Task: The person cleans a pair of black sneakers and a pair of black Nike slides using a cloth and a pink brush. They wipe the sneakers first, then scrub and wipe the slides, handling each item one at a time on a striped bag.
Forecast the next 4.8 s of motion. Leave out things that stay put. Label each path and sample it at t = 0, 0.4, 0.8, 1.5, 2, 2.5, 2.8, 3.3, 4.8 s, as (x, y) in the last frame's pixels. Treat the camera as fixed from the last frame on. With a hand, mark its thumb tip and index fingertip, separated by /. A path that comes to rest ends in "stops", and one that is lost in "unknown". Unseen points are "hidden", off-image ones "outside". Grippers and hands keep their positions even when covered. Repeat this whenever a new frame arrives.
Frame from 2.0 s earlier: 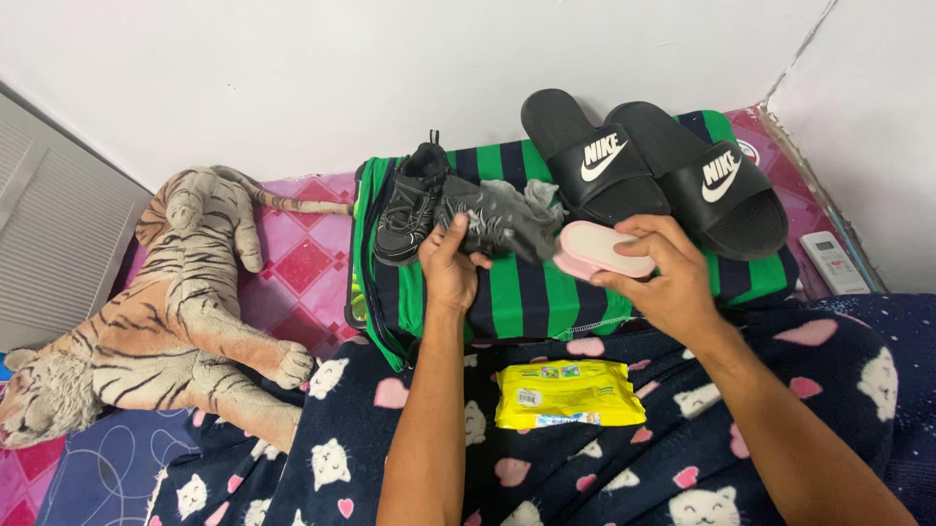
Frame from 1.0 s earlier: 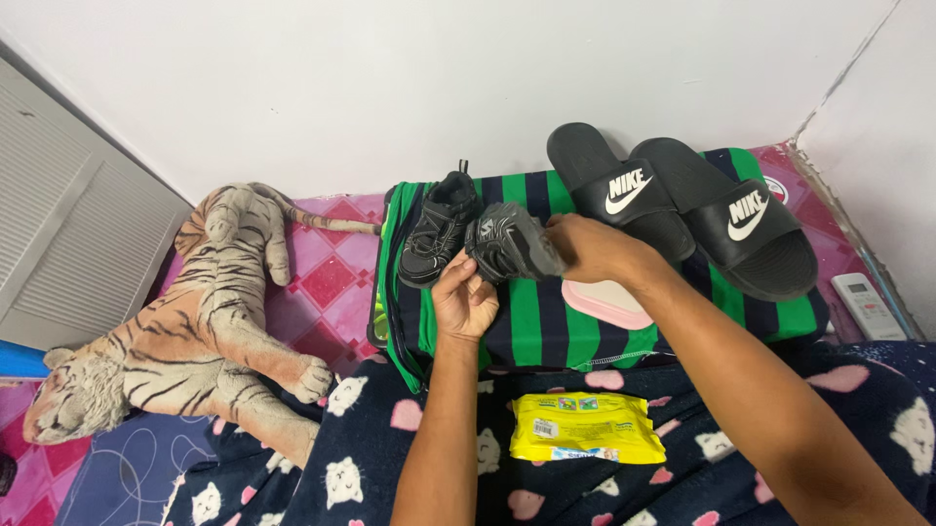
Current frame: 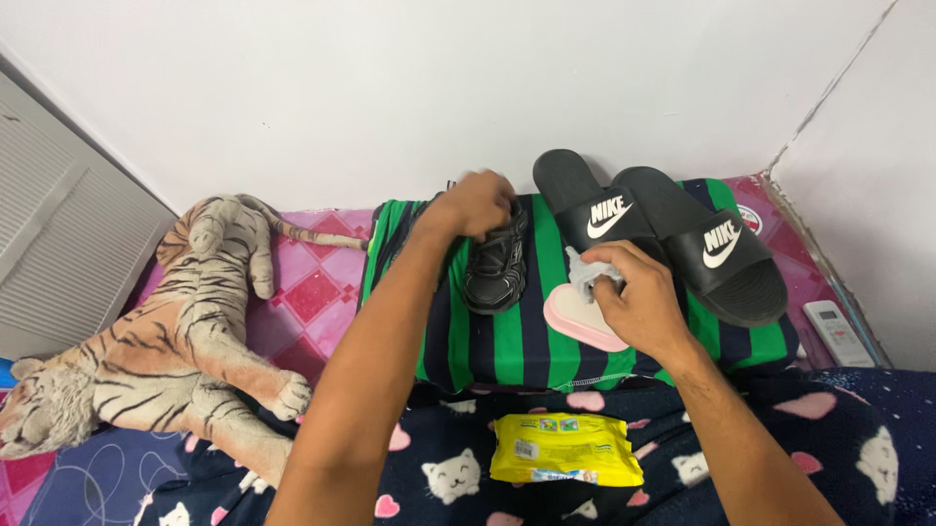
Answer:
small black sneaker: (496, 260) (490, 243) (483, 229) (467, 234) (428, 217) (359, 221) stops
small black sneaker: (423, 235) (428, 231) (404, 209) (414, 228) stops
crumpled gray-white wipe cloth: (591, 273) (520, 295) (479, 255) (482, 240) (468, 223) (496, 231) (471, 213) (421, 240) (420, 247)
left hand: (500, 216)/(510, 201) (442, 278)/(399, 227) (444, 251)/(384, 223) (445, 276)/(391, 234) (447, 277)/(389, 236) (452, 276)/(385, 236) (451, 276)/(393, 232) (452, 279)/(396, 230) (455, 280)/(401, 232)
right hand: (603, 276)/(588, 255) (534, 295)/(528, 254) (463, 272)/(520, 224) (466, 249)/(527, 214) (454, 231)/(502, 193) (507, 232)/(505, 204) (487, 222)/(490, 190) (439, 244)/(433, 223) (440, 250)/(441, 240)

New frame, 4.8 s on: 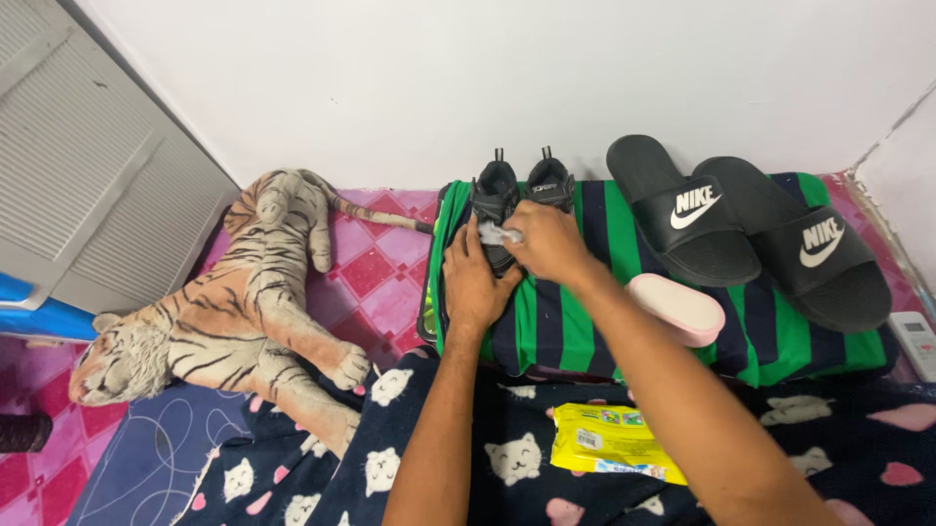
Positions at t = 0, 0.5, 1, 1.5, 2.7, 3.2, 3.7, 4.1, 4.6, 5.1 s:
crumpled gray-white wipe cloth: (497, 234) (497, 245) (501, 243) (502, 236) (530, 202) (511, 226) (506, 215) (503, 246) (499, 230) (512, 220)
right hand: (507, 239)/(509, 229) (507, 241)/(508, 231) (508, 237)/(508, 230) (511, 238)/(510, 231) (529, 209)/(526, 188) (523, 237)/(503, 226) (518, 228)/(500, 216) (510, 255)/(495, 238) (510, 246)/(496, 224) (513, 232)/(502, 214)

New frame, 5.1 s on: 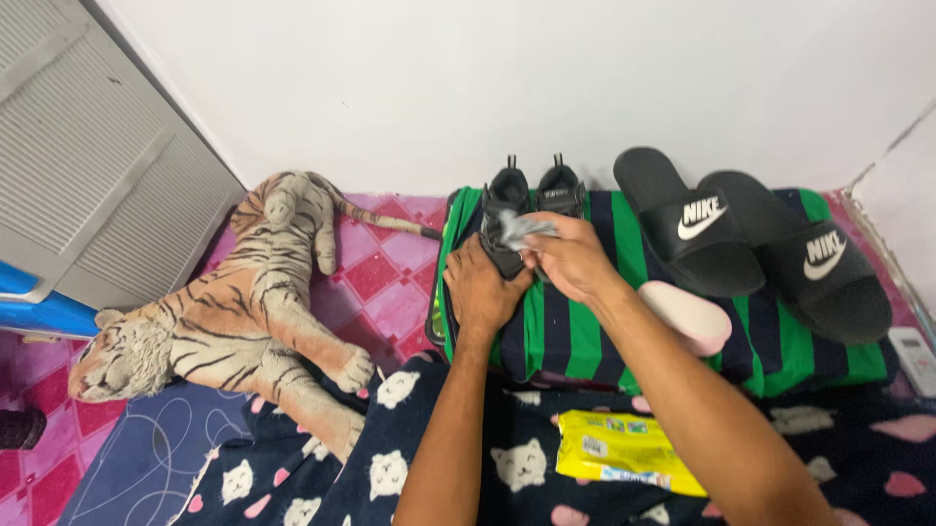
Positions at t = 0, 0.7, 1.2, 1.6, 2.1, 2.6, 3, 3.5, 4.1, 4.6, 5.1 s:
crumpled gray-white wipe cloth: (522, 229) (551, 214) (523, 233) (515, 255) (550, 227) (511, 203) (528, 205) (530, 213) (531, 205) (558, 202) (522, 229)
left hand: (533, 270)/(473, 235) (533, 276)/(474, 234) (530, 273)/(473, 233) (531, 276)/(472, 234) (528, 274)/(475, 227) (523, 279)/(471, 222) (517, 274)/(470, 219) (523, 279)/(472, 220) (518, 274)/(470, 216) (518, 272)/(466, 221) (518, 277)/(470, 214)
right hand: (524, 241)/(513, 223) (545, 222)/(541, 200) (523, 247)/(515, 232) (513, 270)/(511, 250) (558, 231)/(548, 204) (512, 209)/(512, 203) (526, 206)/(525, 191) (521, 218)/(520, 205) (523, 204)/(524, 185) (548, 206)/(535, 187) (499, 245)/(498, 220)

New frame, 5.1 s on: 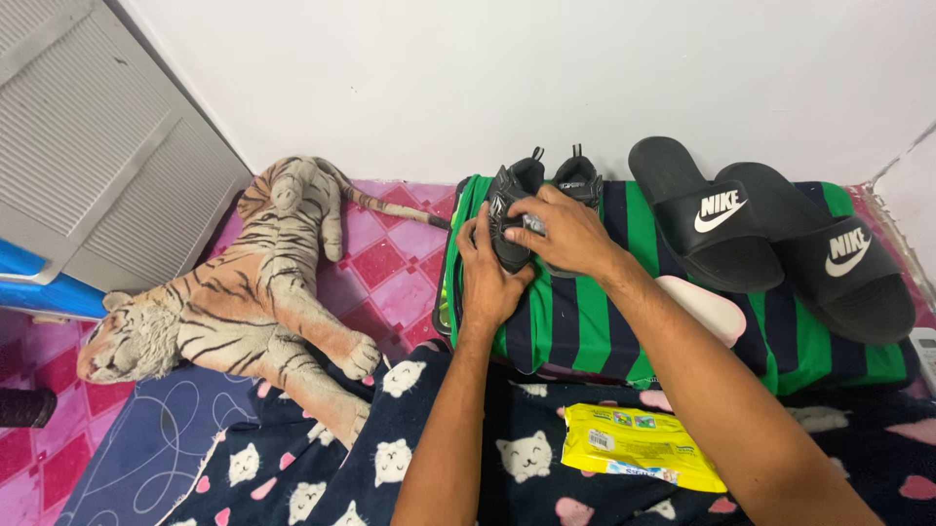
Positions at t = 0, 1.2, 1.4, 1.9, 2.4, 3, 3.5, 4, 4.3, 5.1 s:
crumpled gray-white wipe cloth: (532, 224) (567, 206) (566, 207) (543, 224) (554, 198) (523, 169) (546, 143) (508, 151) (526, 154) (630, 209)
left hand: (528, 273)/(480, 208) (531, 272)/(505, 219) (534, 272)/(504, 216) (534, 271)/(511, 221) (533, 269)/(506, 220) (532, 276)/(516, 222) (525, 272)/(500, 217) (530, 279)/(508, 221) (532, 284)/(512, 224) (543, 270)/(502, 219)
right hand: (509, 239)/(509, 214) (552, 199)/(552, 203) (553, 203)/(551, 199) (530, 218)/(542, 213) (540, 190)/(542, 186) (506, 186)/(511, 170) (523, 149)/(522, 144) (492, 165)/(498, 160) (513, 170)/(526, 165) (632, 206)/(622, 188)

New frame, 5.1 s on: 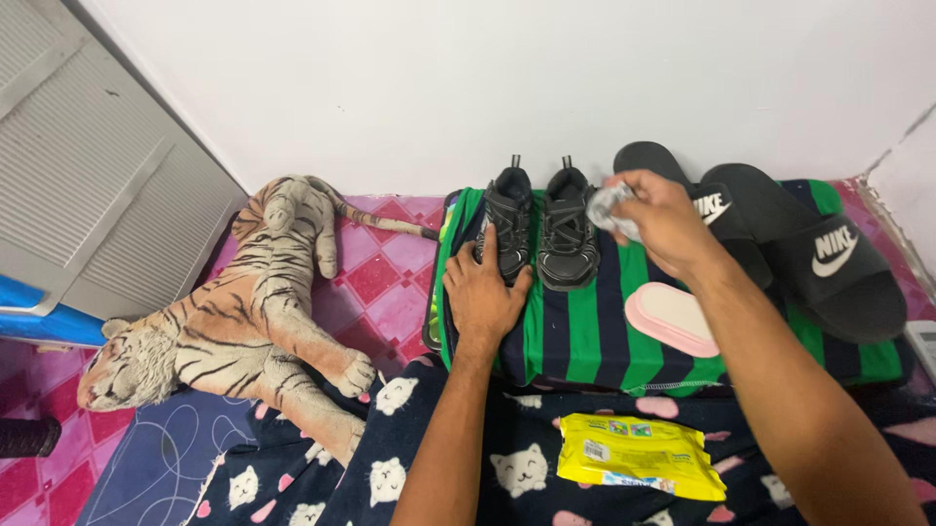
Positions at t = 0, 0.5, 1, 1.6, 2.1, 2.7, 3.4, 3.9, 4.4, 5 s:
small black sneaker: (567, 228) (567, 228) (592, 217) (727, 177) stops
small black sneaker: (507, 224) (528, 226) stops
crumpled gray-white wipe cloth: (611, 209) (715, 244) (728, 251) (742, 231) (860, 194) (728, 203) (669, 222) (672, 224) (690, 223) (716, 214)
black Nike slide: (696, 212) (696, 212) (696, 212) (686, 219) (663, 151) (659, 214) (639, 237) (633, 232) (652, 210) (663, 228)
left hand: (529, 272)/(486, 224) (526, 271)/(486, 234) (601, 266)/(574, 209) (699, 233)/(672, 196) (652, 149)/(672, 125) (603, 172)/(696, 147) (603, 212)/(635, 231) (622, 226)/(621, 233) (592, 192)/(661, 174) (627, 205)/(696, 192)
right hand: (612, 206)/(603, 188) (723, 241)/(703, 227) (744, 251)/(717, 233) (749, 241)/(741, 219) (865, 217)/(855, 186) (649, 294)/(681, 215) (669, 247)/(663, 229) (678, 248)/(675, 227) (674, 257)/(684, 240) (709, 228)/(721, 207)

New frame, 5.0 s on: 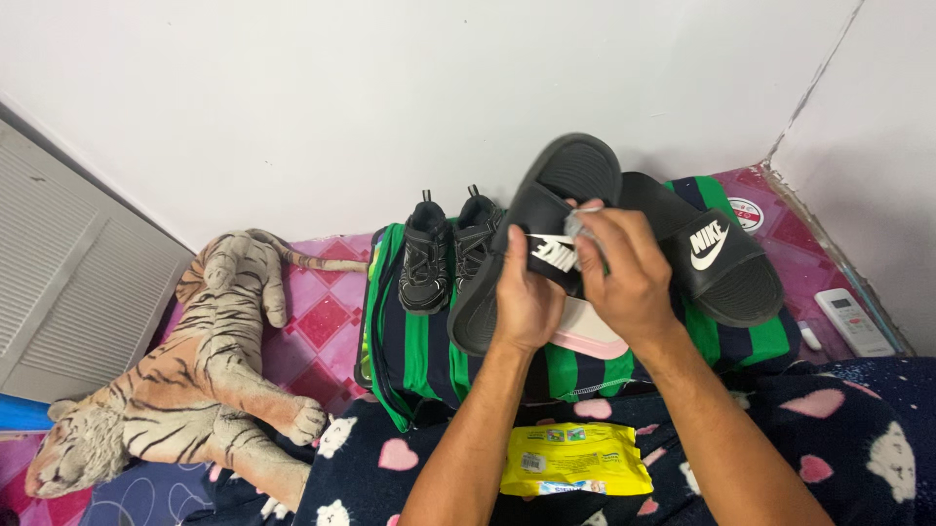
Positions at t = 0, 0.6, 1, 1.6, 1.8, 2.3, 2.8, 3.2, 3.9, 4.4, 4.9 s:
crumpled gray-white wipe cloth: (581, 225) (602, 227) (549, 257) (549, 257) (599, 231) (585, 248) (531, 263) (557, 262) (556, 255) (573, 254) (572, 254)
black Nike slide: (537, 244) (524, 232) (524, 234) (527, 248) (538, 265) (529, 262) (535, 256) (516, 223) (510, 233) (515, 234) (522, 237)
left hand: (508, 225)/(570, 204) (467, 216)/(536, 188) (447, 222)/(503, 180) (448, 235)/(505, 197) (461, 242)/(522, 211) (454, 246)/(506, 207) (467, 245)/(559, 216) (411, 213)/(509, 176) (429, 215)/(521, 186) (525, 276)/(537, 202) (547, 259)/(544, 244)
right hand: (578, 239)/(582, 219) (599, 230)/(604, 215) (551, 265)/(555, 248) (551, 269)/(553, 257) (594, 237)/(606, 221) (580, 249)/(590, 235) (531, 276)/(530, 260) (541, 281)/(545, 268) (552, 276)/(547, 262) (565, 267)/(569, 251) (568, 252)/(573, 233)

